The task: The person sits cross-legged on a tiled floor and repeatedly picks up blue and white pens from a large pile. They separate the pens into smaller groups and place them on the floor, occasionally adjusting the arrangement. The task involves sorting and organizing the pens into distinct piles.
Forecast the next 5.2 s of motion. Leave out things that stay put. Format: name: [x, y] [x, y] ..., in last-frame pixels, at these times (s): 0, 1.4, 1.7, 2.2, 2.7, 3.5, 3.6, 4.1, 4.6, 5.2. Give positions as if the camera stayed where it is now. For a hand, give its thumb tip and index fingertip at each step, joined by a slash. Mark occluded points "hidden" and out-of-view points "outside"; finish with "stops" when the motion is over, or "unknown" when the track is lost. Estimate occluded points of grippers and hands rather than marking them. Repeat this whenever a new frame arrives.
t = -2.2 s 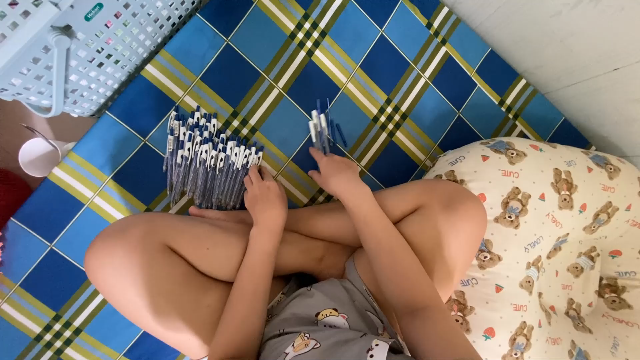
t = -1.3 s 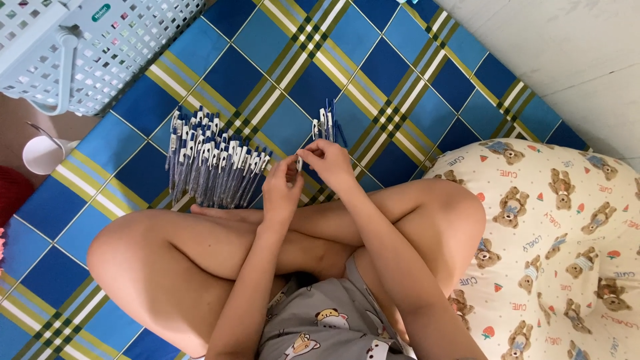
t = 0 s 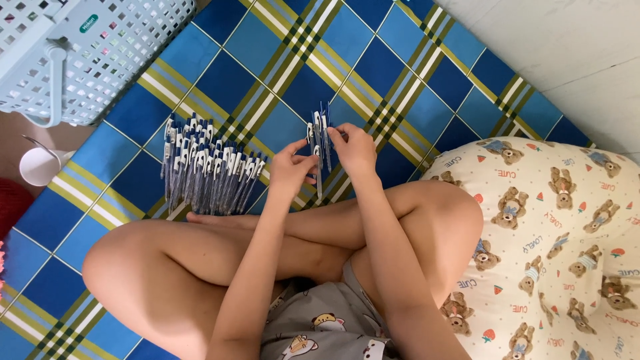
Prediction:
clear pen with white clip: [318, 170] [296, 160] [296, 160] [296, 160] [296, 160] [296, 160] [296, 160] [296, 160] hidden hidden
clear pen with white clip: [252, 184] [284, 167] [297, 171] [303, 173] [307, 180] [293, 160] [295, 160] [305, 160] stops
clear pen with white clip: hidden hidden hidden hidden hidden hidden hidden hidden [285, 169] [294, 179]
blue pen refill: hidden hidden hidden [315, 148] [361, 119] [340, 132] hidden hidden hidden hidden
left hand: [316, 158]/[304, 143] [286, 167]/[282, 164] [302, 169]/[300, 164] [305, 169]/[307, 162] [312, 162]/[314, 157] [294, 156]/[285, 144] [298, 158]/[285, 141] [252, 173]/[243, 161] [299, 168]/[294, 157] [305, 174]/[306, 164]
right hand: [332, 125]/[333, 134] [298, 155]/[301, 157] [300, 149]/[301, 154] [309, 136]/[317, 129] [373, 106]/[367, 106] [343, 123]/[345, 122] [345, 118]/[352, 110] [333, 125]/[335, 122] [298, 145]/[301, 145] [351, 108]/[346, 114]

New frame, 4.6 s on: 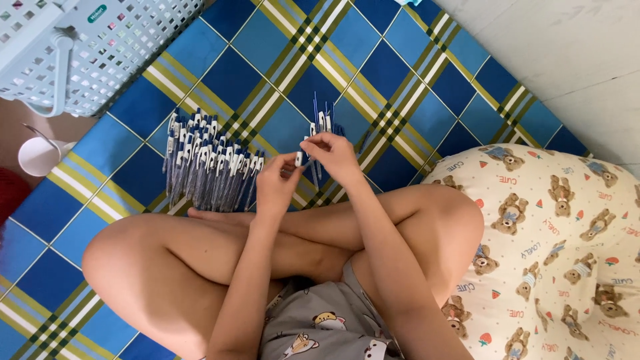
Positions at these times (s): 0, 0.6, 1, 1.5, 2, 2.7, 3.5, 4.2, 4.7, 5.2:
clear pen with white clip: [294, 165] [298, 173] [315, 153] [303, 153] [302, 159] [294, 161] stops
clear pen with white clip: hidden hidden hidden hidden [256, 177] [278, 167] [313, 181] [323, 169] [318, 161] [318, 161]
blue pen refill: hidden hidden hidden hidden hidden hidden [362, 121] [349, 128] hidden hidden
left hand: [301, 166]/[297, 156] [307, 173]/[309, 163] [315, 153]/[305, 136] [306, 172]/[296, 153] [311, 157]/[305, 143] [274, 176]/[271, 169] [313, 178]/[308, 158] [324, 163]/[314, 145] [286, 162]/[274, 152] [273, 170]/[272, 161]
right hand: [302, 143]/[305, 143] [356, 108]/[351, 114] [367, 102]/[358, 107] [347, 120]/[355, 114] [339, 132]/[362, 121] [329, 136]/[337, 129] [377, 106]/[367, 103] [358, 108]/[354, 108] [341, 121]/[343, 121] [322, 139]/[324, 141]

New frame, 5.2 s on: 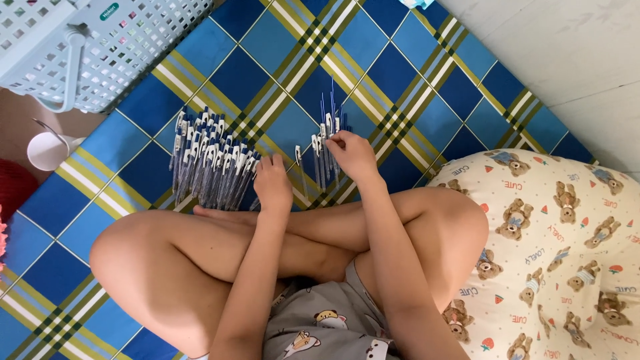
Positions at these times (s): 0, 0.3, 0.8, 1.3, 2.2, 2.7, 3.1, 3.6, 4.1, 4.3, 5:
clear pen with white clip: [260, 168] [310, 166] [320, 162] [315, 176] [302, 164] [303, 166] [315, 162] [315, 162] [315, 162] [315, 162] hidden
clear pen with white clip: hidden hidden hidden hidden hidden hidden [250, 181] [251, 169] [294, 167] [300, 181] [311, 157]
blue pen refill: hidden hidden [334, 134] [381, 116] [368, 123] stops
left hand: [278, 170]/[276, 161] [313, 164]/[305, 146] [320, 165]/[318, 146] [317, 172]/[316, 154] [310, 165]/[300, 146] [308, 178]/[295, 160] [309, 173]/[297, 154] [267, 166]/[260, 161] [295, 171]/[296, 162] [304, 178]/[304, 177] [318, 180]/[322, 160]
right hand: [327, 141]/[329, 142] [310, 142]/[313, 149] [340, 123]/[329, 129] [403, 108]/[392, 106] [349, 172]/[362, 182] [364, 158]/[370, 170] [345, 160]/[351, 170] [334, 153]/[340, 156] [303, 151]/[303, 150] [332, 153]/[330, 152] [369, 163]/[371, 177]

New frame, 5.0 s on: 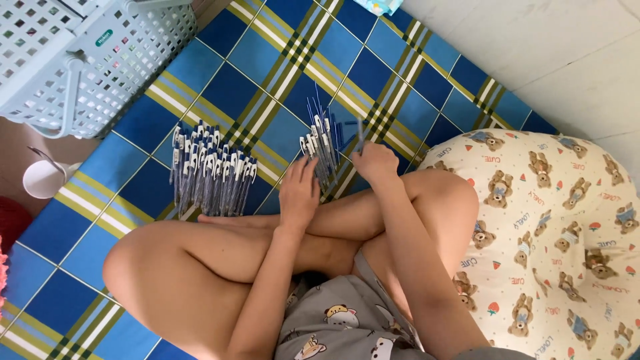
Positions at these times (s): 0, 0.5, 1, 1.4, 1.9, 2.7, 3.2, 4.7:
clear pen with white clip: [360, 138] [321, 170] [332, 173] [343, 166] [295, 151] [297, 167] hidden hidden
clear pen with white clip: hidden hidden hidden hidden hidden [258, 164] [309, 162] [290, 152]
left hand: [313, 178]/[315, 157] [321, 179]/[318, 164] [339, 168]/[328, 148] [349, 164]/[336, 142] [303, 159]/[288, 141] [261, 164]/[257, 157] [308, 164]/[292, 142] [285, 152]/[281, 141]
right hand: [359, 156]/[363, 169] [325, 152]/[326, 156] [367, 102]/[371, 110] [363, 112]/[372, 124] [356, 130]/[371, 139] [346, 134]/[355, 136] [304, 144]/[306, 152] [361, 117]/[362, 118]

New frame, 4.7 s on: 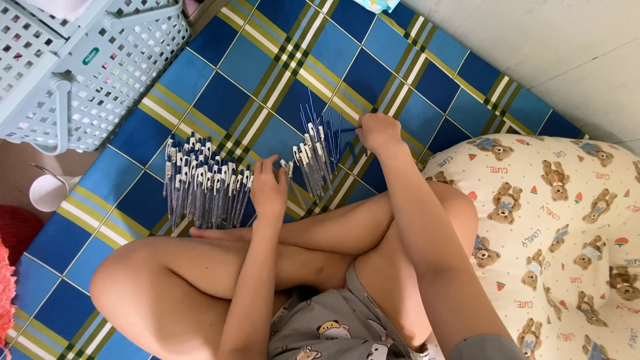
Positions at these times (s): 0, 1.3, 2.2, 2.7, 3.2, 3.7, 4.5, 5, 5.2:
clear pen with white clip: [283, 170] [303, 149] stops
blue pen refill: hidden [344, 125] [345, 125] [336, 124] [323, 124] [324, 143] stops
left hand: [280, 168]/[276, 157] [309, 146]/[292, 132] [332, 178]/[319, 178] [326, 176]/[318, 175] [317, 177]/[313, 176] [313, 175]/[311, 173] [315, 176]/[316, 166] stops
right hand: [360, 129]/[362, 129] [341, 140]/[346, 124] [342, 148]/[349, 105] [333, 145]/[340, 102] [321, 144]/[327, 102] [315, 154]/[309, 144] [330, 139]/[325, 130] [328, 141]/[321, 135] [327, 142]/[319, 136]

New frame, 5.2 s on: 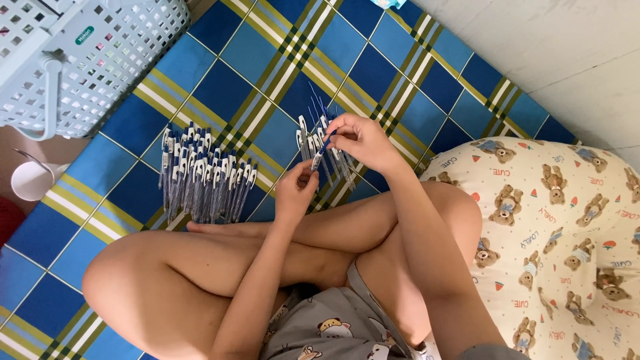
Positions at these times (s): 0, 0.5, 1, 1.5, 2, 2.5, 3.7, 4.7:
clear pen with white clip: [314, 166] [315, 167] [386, 137] [409, 133] stops
blue pen refill: [327, 141] [321, 154] hidden hidden hidden hidden hidden hidden
blue pen refill: hidden hidden hidden hidden hidden hidden [348, 135] [321, 129]
left hand: [313, 173]/[314, 162] [316, 172]/[316, 161] [308, 159]/[297, 148] [307, 162]/[300, 151] [301, 159]/[298, 155] [300, 157]/[295, 149] [301, 157]/[301, 149] [305, 159]/[303, 150]
right hand: [333, 139]/[325, 133] [319, 150]/[322, 152] [379, 114]/[381, 112] [336, 119]/[341, 123] [339, 112]/[342, 116] [334, 109]/[333, 114] [353, 145]/[355, 145] [327, 126]/[320, 119]

